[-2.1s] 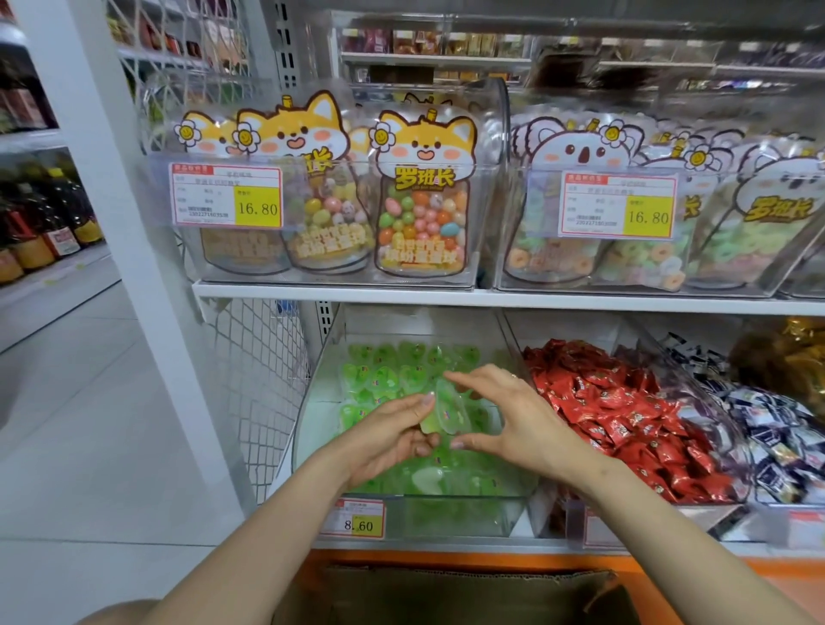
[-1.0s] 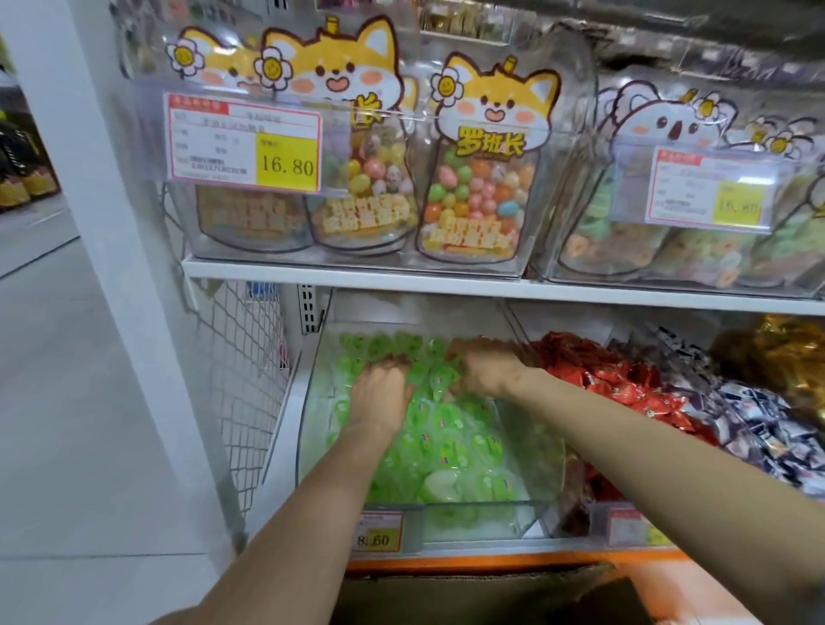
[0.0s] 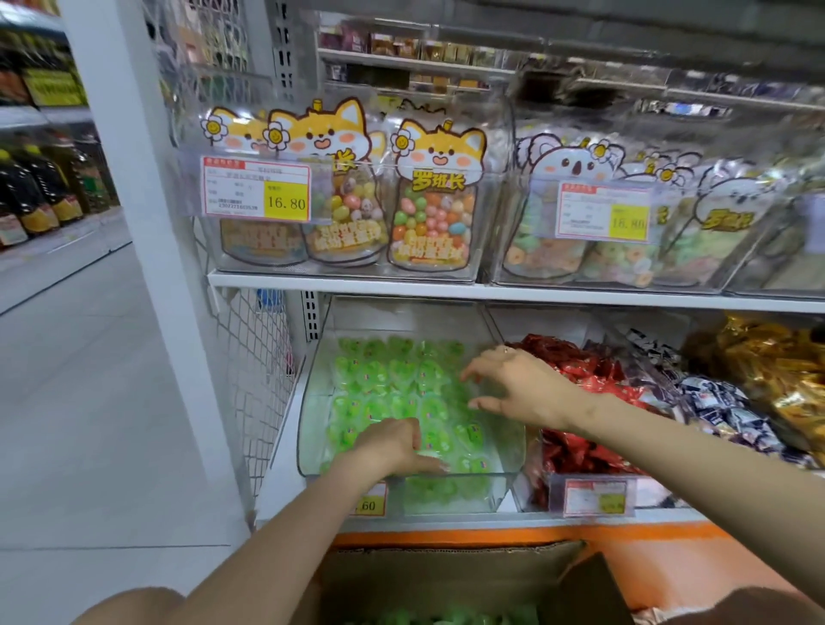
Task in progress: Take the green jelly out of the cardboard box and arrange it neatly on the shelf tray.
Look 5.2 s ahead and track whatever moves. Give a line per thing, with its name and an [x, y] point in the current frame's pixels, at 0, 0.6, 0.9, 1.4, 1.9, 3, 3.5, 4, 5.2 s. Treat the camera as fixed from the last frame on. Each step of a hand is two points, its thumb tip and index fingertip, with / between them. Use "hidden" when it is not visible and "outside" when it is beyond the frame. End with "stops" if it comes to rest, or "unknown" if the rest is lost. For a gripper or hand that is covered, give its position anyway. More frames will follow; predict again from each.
green jelly cup: [423, 423] [423, 376] [421, 382] [454, 405] [462, 371] [456, 366] [460, 373] stops
left hand: [448, 466]/[416, 445] [411, 381]/[419, 366] [414, 367]/[433, 381] [445, 382]/[457, 403] [436, 378]/[432, 350] [429, 376]/[429, 354] [432, 447]/[440, 427] outside outside
right hand: [465, 401]/[459, 374] [449, 401]/[438, 364] [444, 411]/[426, 348] [452, 437]/[455, 378] [463, 387]/[462, 350] [459, 387]/[454, 349] [490, 448]/[472, 426] outside/[455, 616] outside

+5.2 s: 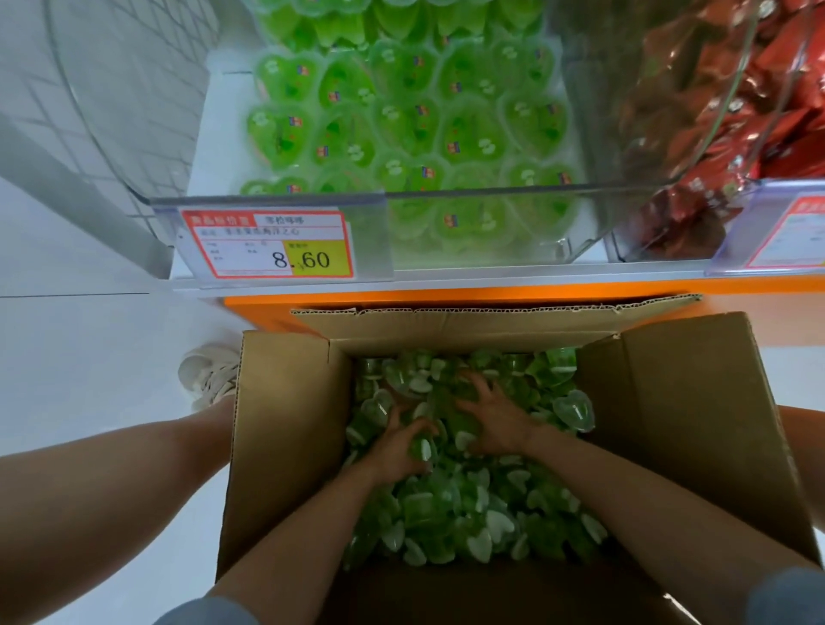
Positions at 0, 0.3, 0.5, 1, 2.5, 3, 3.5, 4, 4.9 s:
green jelly cup: [421, 448] [418, 450] [414, 449] [413, 458] [417, 455] [441, 454] [456, 41] [495, 86] [428, 143]
green jelly cup: [462, 425] [462, 427] [469, 433] [473, 442] [487, 428] [540, 429] outside hidden [296, 50]
left hand: [432, 462]/[434, 433] [430, 468]/[430, 438] [426, 467]/[421, 439] [424, 477]/[419, 452] [427, 480]/[441, 436] [468, 505]/[502, 425] [524, 82]/outside [499, 120]/[520, 40] outside
right hand: [463, 451]/[447, 397] [465, 445]/[445, 400] [471, 456]/[450, 406] [480, 458]/[463, 422] [495, 442]/[475, 431] [575, 430]/[501, 397] unknown

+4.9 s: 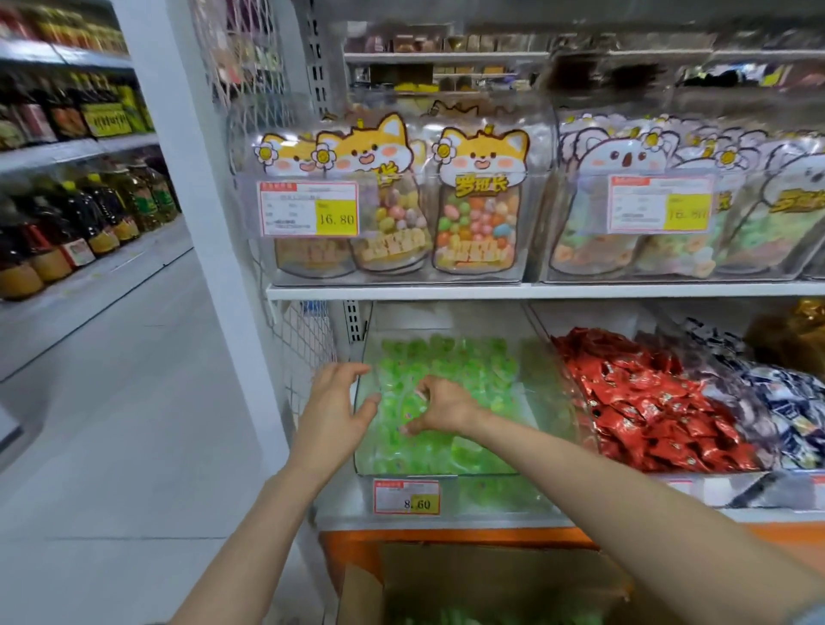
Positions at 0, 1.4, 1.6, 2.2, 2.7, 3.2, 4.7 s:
green jelly cup: [467, 451] [467, 451] [467, 451] [466, 439] [466, 441] [447, 400] [437, 402]
green jelly cup: [410, 407] [418, 409] [413, 405] [406, 389] [408, 391] hidden hidden
left hand: [375, 391]/[369, 365] [420, 420]/[418, 388] [416, 415]/[407, 386] [414, 400]/[395, 363] [417, 395]/[397, 367] [456, 421]/[453, 375] [407, 406]/[400, 376]
right hand: [399, 428]/[416, 402] [472, 426]/[456, 403] [465, 431]/[456, 404] [460, 443]/[449, 417] [469, 460]/[450, 420] [458, 393]/[463, 390] [427, 425]/[432, 382]

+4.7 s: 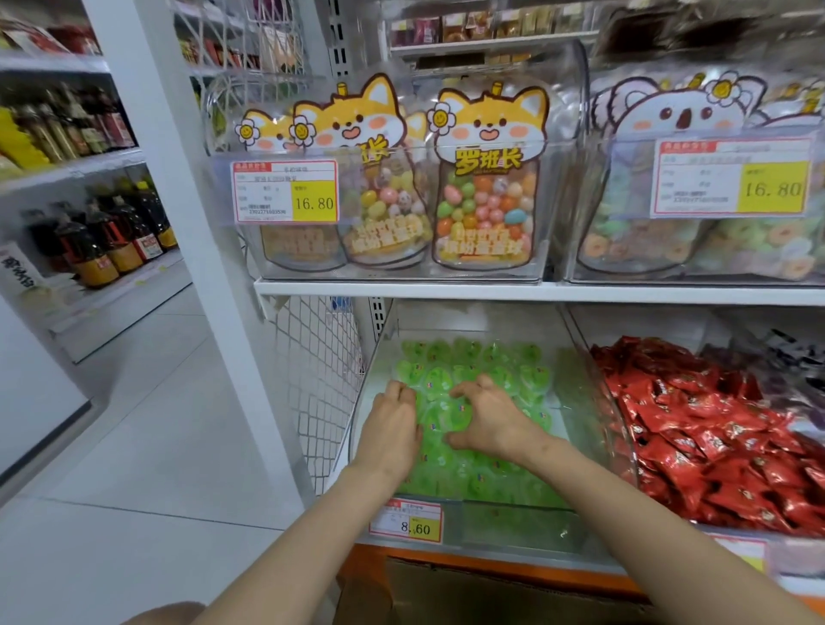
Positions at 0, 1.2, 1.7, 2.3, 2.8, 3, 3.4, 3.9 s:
green jelly cup: [452, 412] [439, 408] [439, 401] hidden hidden hidden hidden hidden
green jelly cup: hidden hidden hidden [509, 417] [513, 425] [505, 408] [482, 414] [492, 426]
left hand: [419, 414]/[415, 381] [387, 435]/[403, 391] [393, 432]/[407, 389] [446, 443]/[456, 388] [452, 441]/[456, 385] [459, 436]/[452, 380] [480, 421]/[478, 414] [489, 427]/[471, 428]
right hand: [439, 438]/[449, 389] [429, 422]/[447, 382] [425, 418]/[442, 374] [500, 429]/[489, 395] [521, 443]/[497, 419] [500, 428]/[494, 396] [486, 415]/[483, 402] [465, 455]/[485, 392]

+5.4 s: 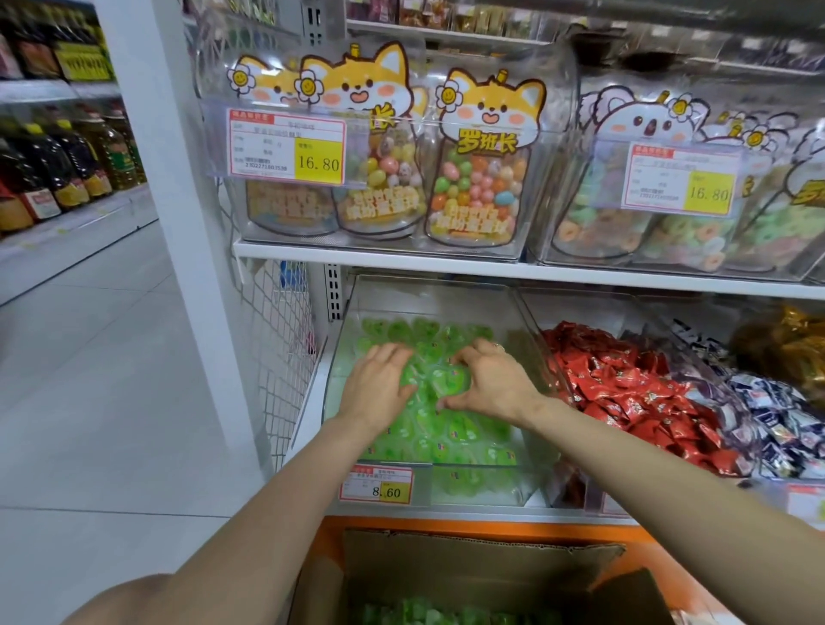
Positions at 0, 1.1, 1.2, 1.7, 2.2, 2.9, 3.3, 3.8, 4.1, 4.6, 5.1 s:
green jelly cup: [449, 380] [430, 374] stops
green jelly cup: hidden hidden hidden hidden hidden hidden hidden outside outside outside [453, 620]
green jelly cup: hidden hidden hidden hidden hidden hidden hidden hidden hidden outside [506, 578]
left hand: [418, 378]/[413, 341] [389, 382]/[407, 357] [390, 382]/[406, 355] [412, 385]/[416, 356] [437, 584]/[443, 568] outside outside outside outside outside outside/[452, 599]
right hand: [433, 402]/[452, 356] [413, 394]/[429, 352] [414, 394]/[429, 352] [438, 394]/[449, 351] outside/[473, 597] outside outside outside outside outside outside

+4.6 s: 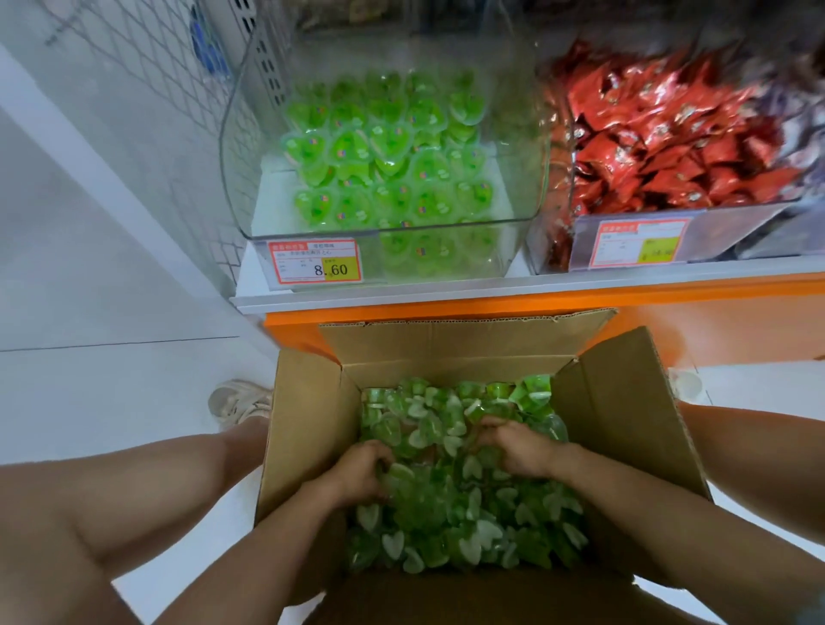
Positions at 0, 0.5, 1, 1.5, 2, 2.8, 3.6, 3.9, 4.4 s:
green jelly cup: [394, 474] [420, 382] [367, 78] [361, 76] [330, 81] stops
green jelly cup: [478, 434] [479, 343] [476, 105] [438, 75] [329, 117] [374, 125] [348, 164] [324, 133] [328, 150]
green jelly cup: [487, 456] [502, 406] [501, 206] [447, 141] [349, 112] [439, 129] [433, 178] [421, 180] [421, 179]
left hand: [392, 494]/[392, 464] [427, 408]/[417, 363] [377, 95]/[341, 59] [374, 92]/[351, 38] [285, 121]/[294, 91] [310, 159]/[337, 89] [362, 190]/[357, 141] [364, 156]/[342, 116] [354, 170]/[329, 115]
right hand: [500, 452]/[465, 439] [506, 418]/[470, 398] [538, 239]/[458, 212] [460, 177]/[403, 136] [351, 136]/[313, 107] [434, 162]/[423, 92] [449, 201]/[406, 162] [437, 191]/[400, 131] [417, 210]/[420, 151]

